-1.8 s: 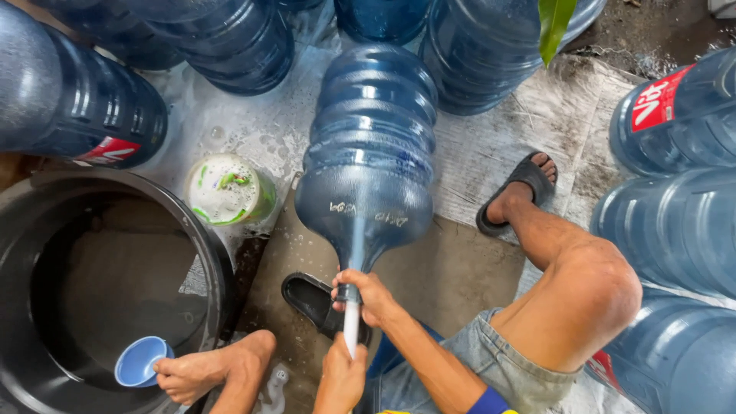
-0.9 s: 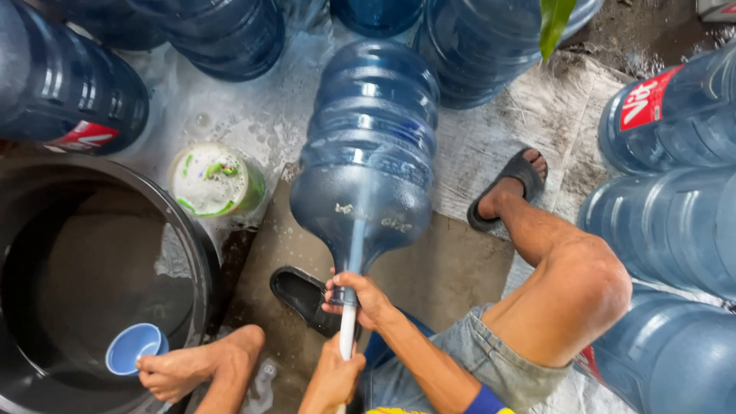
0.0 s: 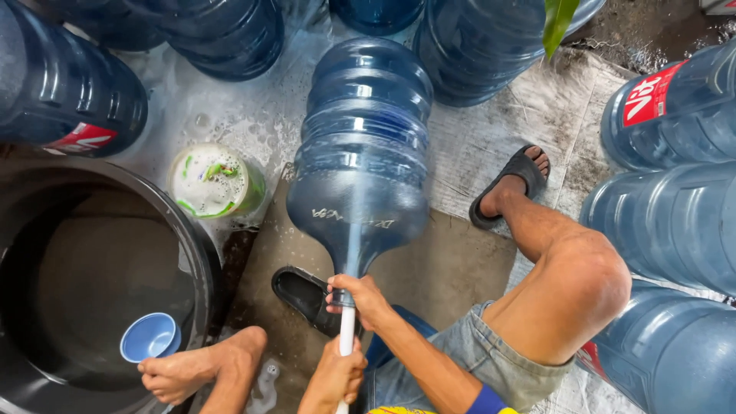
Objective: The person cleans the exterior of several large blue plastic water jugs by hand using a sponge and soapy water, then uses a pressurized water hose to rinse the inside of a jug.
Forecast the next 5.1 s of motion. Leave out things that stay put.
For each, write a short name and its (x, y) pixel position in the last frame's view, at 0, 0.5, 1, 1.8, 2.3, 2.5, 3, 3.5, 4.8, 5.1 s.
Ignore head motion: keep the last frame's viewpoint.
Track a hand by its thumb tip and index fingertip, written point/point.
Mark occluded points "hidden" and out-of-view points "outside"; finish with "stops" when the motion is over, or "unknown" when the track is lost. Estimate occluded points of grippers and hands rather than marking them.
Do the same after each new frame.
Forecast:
large blue plastic water jug: (362, 156) (367, 154) (356, 153) (357, 152) (359, 137) (356, 155) (352, 149) (354, 146) (357, 130) (358, 137)
long white-handled bottle brush: (348, 297) (353, 292) (347, 296) (345, 298) (342, 296) (341, 295) (334, 299) (336, 294) (347, 309) (348, 319)
left hand: (364, 363)/(354, 353) (366, 360)/(356, 351) (358, 346)/(352, 338) (350, 359)/(345, 353) (361, 368)/(350, 362) (348, 346)/(337, 346) (356, 333)/(358, 341) (356, 329)/(357, 337) (354, 373)/(348, 383) (356, 381)/(348, 387)
right hand: (329, 280)/(329, 286) (334, 276)/(332, 284) (331, 279)/(330, 283) (325, 275)/(325, 281) (328, 261)/(325, 267) (326, 282)/(327, 285) (327, 274)/(325, 275) (328, 274)/(327, 278) (326, 248)/(328, 260) (326, 251)/(330, 261)

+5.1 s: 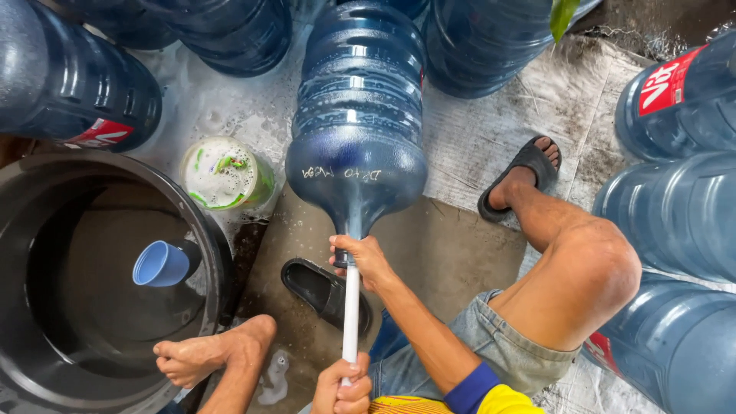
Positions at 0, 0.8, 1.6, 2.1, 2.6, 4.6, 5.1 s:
large blue plastic water jug: (359, 122) (336, 127) (348, 132) (341, 133) (347, 131) (359, 132) (356, 130)
long white-handled bottle brush: (351, 304) (336, 287) (345, 281) (346, 282) (346, 280) (355, 291) (351, 284)
left hand: (359, 364)/(351, 369) (356, 344)/(347, 345) (360, 335)/(351, 329) (364, 337)/(353, 330) (366, 336)/(355, 332) (360, 337)/(353, 342) (367, 332)/(362, 329)
right hand: (329, 236)/(332, 247) (325, 252)/(326, 251) (326, 260)/(327, 259) (329, 262)/(328, 261) (335, 261)/(333, 255) stops

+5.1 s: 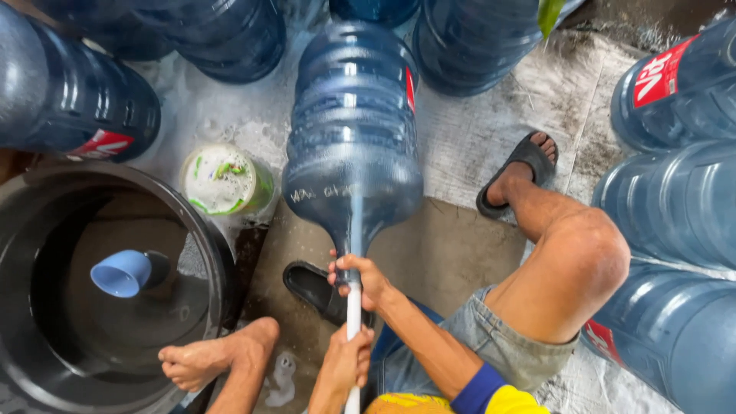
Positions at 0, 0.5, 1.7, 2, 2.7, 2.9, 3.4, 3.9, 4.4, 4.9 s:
large blue plastic water jug: (354, 138) (364, 136) (353, 145) (357, 142) (348, 140) (348, 139) (347, 148) (344, 146) (337, 154) (342, 152)
long white-handled bottle brush: (354, 290) (356, 299) (353, 290) (353, 289) (352, 298) (349, 291) (348, 270) (350, 260) (336, 310) (342, 283)
left hand: (371, 336)/(365, 334) (360, 340)/(366, 348) (360, 312)/(360, 337) (362, 316)/(361, 346) (366, 340)/(356, 352) (365, 349)/(356, 341) (365, 327)/(356, 322) (367, 313)/(360, 307) (352, 367)/(345, 370) (352, 330)/(353, 323)
right hand: (338, 265)/(333, 257) (345, 260)/(335, 252) (336, 268)/(335, 262) (337, 266)/(335, 261) (335, 264)/(332, 258) (333, 264)/(330, 258) (336, 272)/(332, 265) (337, 274)/(335, 272) (319, 282)/(322, 285) (327, 284)/(331, 295)

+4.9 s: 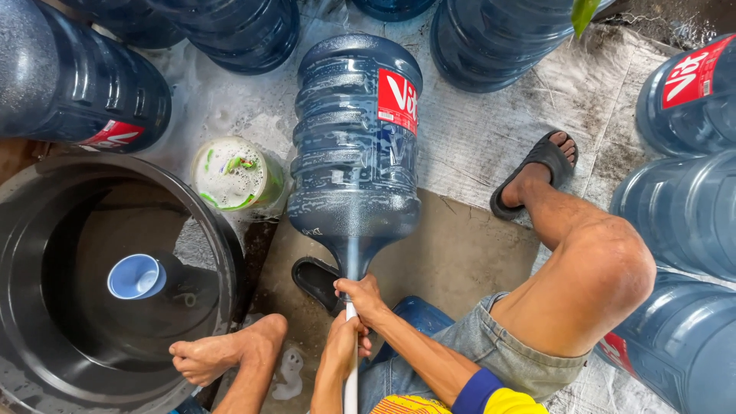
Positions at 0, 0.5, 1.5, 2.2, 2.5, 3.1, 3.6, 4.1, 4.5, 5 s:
large blue plastic water jug: (355, 149) (366, 140) (377, 132) (374, 135) (370, 127) (381, 117) (382, 119) (368, 140) (372, 143) (369, 133)
long white-handled bottle brush: (352, 282) (361, 298) (371, 288) (367, 285) (365, 294) (367, 299) (364, 291) (358, 250) (367, 256) (363, 269)
left hand: (360, 330)/(361, 323) (364, 330)/(370, 354) (385, 323)/(375, 328) (386, 328)/(380, 333) (386, 352)/(376, 356) (382, 351)/(374, 356) (372, 340)/(369, 350) (373, 304)/(368, 287) (381, 304)/(377, 293) (374, 327)/(367, 325)
right hand: (337, 283)/(341, 294) (341, 271)/(339, 274) (352, 260)/(351, 256) (352, 263)/(351, 262) (352, 259)/(351, 259) (353, 242)/(351, 237) (352, 247)/(351, 242) (345, 271)/(340, 276) (348, 271)/(345, 272) (346, 267)/(341, 261)

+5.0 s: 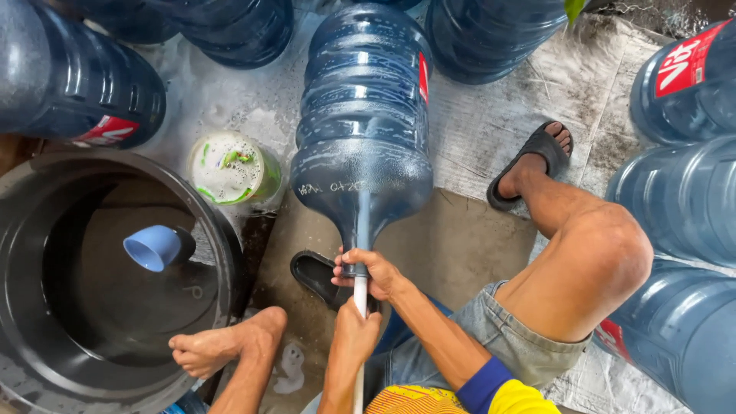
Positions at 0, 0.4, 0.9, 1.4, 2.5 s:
large blue plastic water jug: (363, 127) (369, 144) (365, 142) (367, 142) (355, 144)
long white-handled bottle brush: (361, 262) (350, 304) (350, 255) stops
left hand: (373, 319)/(366, 318) (362, 355)/(349, 355) (353, 291)/(344, 299) (354, 289)/(343, 298) (359, 287)/(350, 282)
right hand: (344, 260)/(339, 254) (346, 274)/(339, 265) (347, 276)/(338, 271) (351, 276)/(339, 270) (343, 271)/(338, 259)

